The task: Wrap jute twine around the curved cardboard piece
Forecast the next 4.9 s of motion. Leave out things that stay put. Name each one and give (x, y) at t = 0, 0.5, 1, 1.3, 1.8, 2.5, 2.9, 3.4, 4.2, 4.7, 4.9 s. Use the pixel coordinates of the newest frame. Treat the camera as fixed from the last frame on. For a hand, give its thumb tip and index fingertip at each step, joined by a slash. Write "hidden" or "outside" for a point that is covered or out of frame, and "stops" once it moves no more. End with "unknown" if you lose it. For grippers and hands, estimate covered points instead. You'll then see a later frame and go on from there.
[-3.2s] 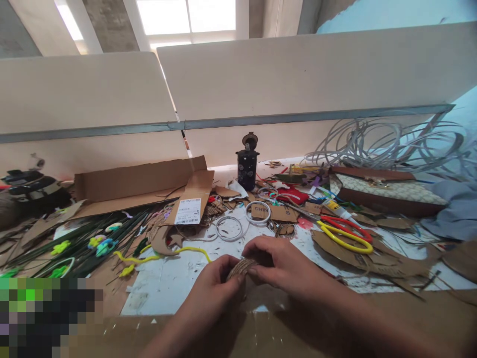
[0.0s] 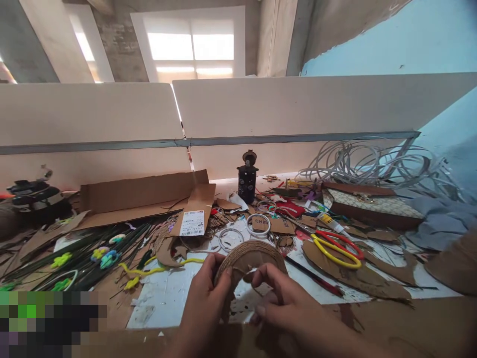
curved cardboard piece: (247, 259) (247, 276) (250, 278) (249, 278) (250, 278) (250, 277) (252, 277) (251, 277) (251, 278) stops
jute twine strand: (252, 284) (256, 276) (257, 278) (258, 279) (258, 279) (258, 279) (259, 278) (259, 280) stops
left hand: (235, 265)/(233, 268) (245, 278)/(246, 285) (253, 283)/(251, 285) (253, 283)/(245, 284) (252, 284)/(249, 281) (254, 283)/(253, 285) (259, 281)/(255, 279) (257, 281)/(253, 282) (257, 280)/(255, 283) (261, 280)/(260, 283) (261, 281)/(257, 287)
right hand: (257, 315)/(253, 290) (262, 275)/(264, 283) (263, 280)/(264, 287) (265, 279)/(256, 281) (266, 279)/(266, 285) (264, 279)/(263, 283) (266, 279)/(265, 283) (266, 279)/(261, 282) (267, 279)/(263, 280) (268, 280)/(267, 284) (268, 280)/(265, 284)

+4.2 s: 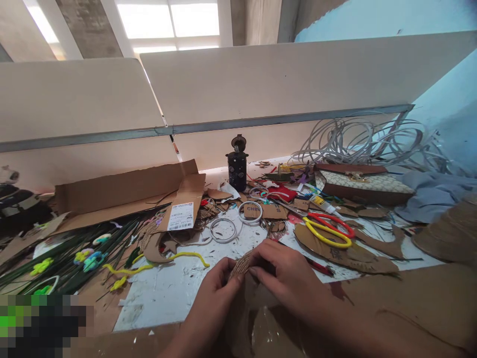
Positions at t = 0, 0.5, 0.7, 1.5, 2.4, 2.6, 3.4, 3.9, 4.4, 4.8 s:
curved cardboard piece: (241, 270) (242, 272) (243, 272) (246, 268) (239, 262) (236, 256) (238, 264) stops
jute twine strand: (249, 271) (250, 273) (251, 273) (253, 271) (257, 281) (250, 266) (254, 268) (252, 269) stops
left hand: (246, 271)/(245, 273) (250, 271)/(250, 273) (250, 271)/(247, 277) (248, 274)/(245, 278) (234, 263)/(232, 270) (232, 260)/(229, 259) (239, 274)/(239, 263) (238, 274)/(241, 268) (242, 273)/(244, 272) (242, 272)/(243, 272)
right hand: (257, 269)/(253, 270) (258, 269)/(256, 274) (258, 270)/(255, 273) (257, 273)/(250, 259) (261, 258)/(258, 255) (256, 268)/(257, 269) (259, 267)/(256, 271) (258, 267)/(260, 274) (258, 272)/(258, 273) (256, 271)/(259, 274)

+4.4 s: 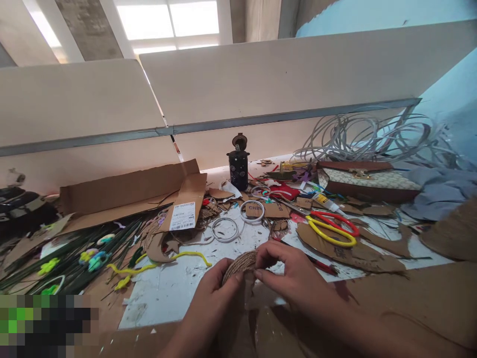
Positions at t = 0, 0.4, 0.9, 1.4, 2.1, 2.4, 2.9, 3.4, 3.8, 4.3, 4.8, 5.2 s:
curved cardboard piece: (240, 266) (241, 266) (241, 265) (242, 277) (241, 282) (241, 278) (244, 284) (242, 283) (242, 282) (242, 271) (247, 285) (244, 273)
jute twine strand: (254, 271) (254, 270) (253, 267) (252, 274) (249, 275) (250, 279) (248, 285) (248, 287) (250, 285) (259, 277) (252, 289) (256, 275)
left hand: (244, 272)/(246, 272) (244, 271)/(246, 271) (253, 267)/(244, 272) (255, 278)/(248, 286) (245, 282)/(243, 287) (244, 277)/(241, 284) (248, 280)/(247, 291) (243, 278)/(241, 288) (245, 278)/(240, 288) (240, 273)/(241, 278) (243, 290)/(244, 297) (233, 271)/(237, 279)
right hand: (260, 272)/(260, 273) (258, 270)/(261, 274) (258, 271)/(259, 269) (257, 275)/(257, 274) (254, 273)/(250, 273) (254, 281)/(250, 273) (250, 283)/(248, 281) (250, 286)/(249, 280) (248, 282)/(249, 280) (254, 265)/(261, 274) (253, 291)/(256, 292) (253, 270)/(259, 275)

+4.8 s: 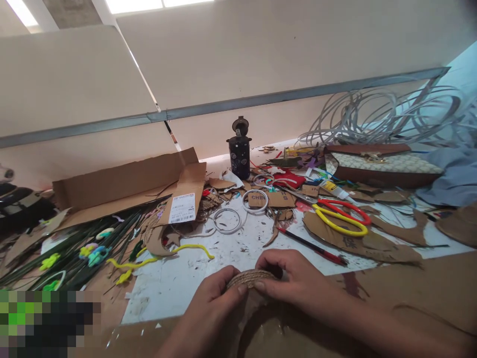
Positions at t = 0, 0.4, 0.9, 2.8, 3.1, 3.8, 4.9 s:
curved cardboard piece: (250, 279) (247, 267) (249, 273) (247, 258) (246, 257) (248, 268) (243, 253)
jute twine strand: (256, 283) (261, 269) (259, 275) (262, 258) (262, 256) (258, 267) (262, 255)
left hand: (247, 285)/(248, 291) (236, 266)/(240, 273) (243, 278)/(244, 285) unknown
right hand: (258, 286)/(260, 286) (257, 265)/(263, 269) (258, 274)/(265, 280) (260, 252)/(266, 260) (260, 251)/(265, 260) (256, 264)/(261, 272) (260, 250)/(264, 260)

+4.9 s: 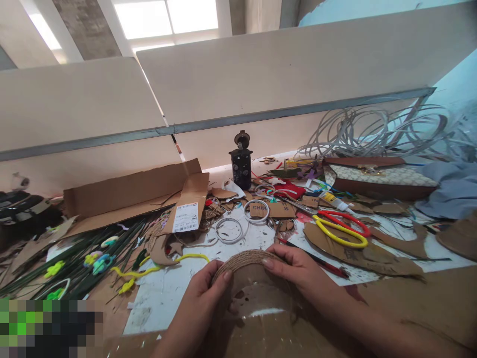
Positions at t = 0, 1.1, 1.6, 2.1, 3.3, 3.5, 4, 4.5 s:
curved cardboard piece: (246, 263) (261, 292) (257, 280) (254, 278) (251, 278) (250, 280) (249, 287) (243, 262)
jute twine strand: (264, 265) (264, 293) (264, 278) (264, 277) (257, 279) (256, 281) (253, 285) (260, 262)
left hand: (236, 270)/(238, 274) (252, 287)/(252, 308) (244, 275)/(247, 292) (245, 286)/(246, 294) (244, 276)/(244, 292) (242, 277)/(241, 293) (247, 282)/(243, 296) (225, 259)/(225, 273)
right hand: (262, 259)/(266, 270) (260, 293)/(261, 288) (261, 278)/(265, 278) (263, 278)/(263, 276) (259, 279)/(263, 281) (256, 282)/(261, 284) (251, 285)/(257, 290) (255, 259)/(263, 270)

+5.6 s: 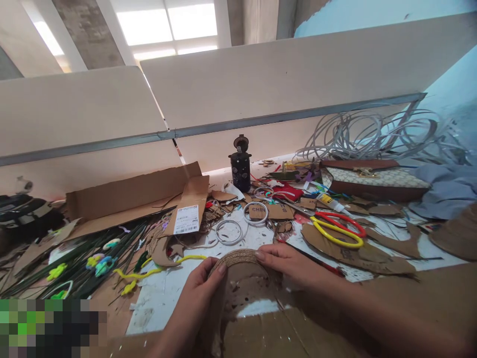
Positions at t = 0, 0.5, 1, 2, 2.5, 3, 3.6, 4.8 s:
curved cardboard piece: (242, 261) (240, 267) (248, 260) (252, 277) (249, 271) (250, 270) (248, 273) (229, 260)
jute twine strand: (261, 260) (267, 284) (275, 277) (260, 281) (270, 287) (270, 290) (268, 294) (285, 295)
left hand: (228, 262)/(229, 267) (236, 272)/(233, 269) (254, 255)/(247, 263) (259, 276)/(261, 282) (247, 275)/(254, 273) (249, 275)/(254, 276) (253, 276)/(250, 278) (240, 262)/(231, 267)
right hand: (254, 255)/(266, 269) (253, 278)/(258, 275) (258, 257)/(259, 261) (262, 275)/(263, 278) (261, 273)/(256, 260) (263, 278)/(256, 270) (255, 277)/(255, 272) (340, 226)/(331, 218)

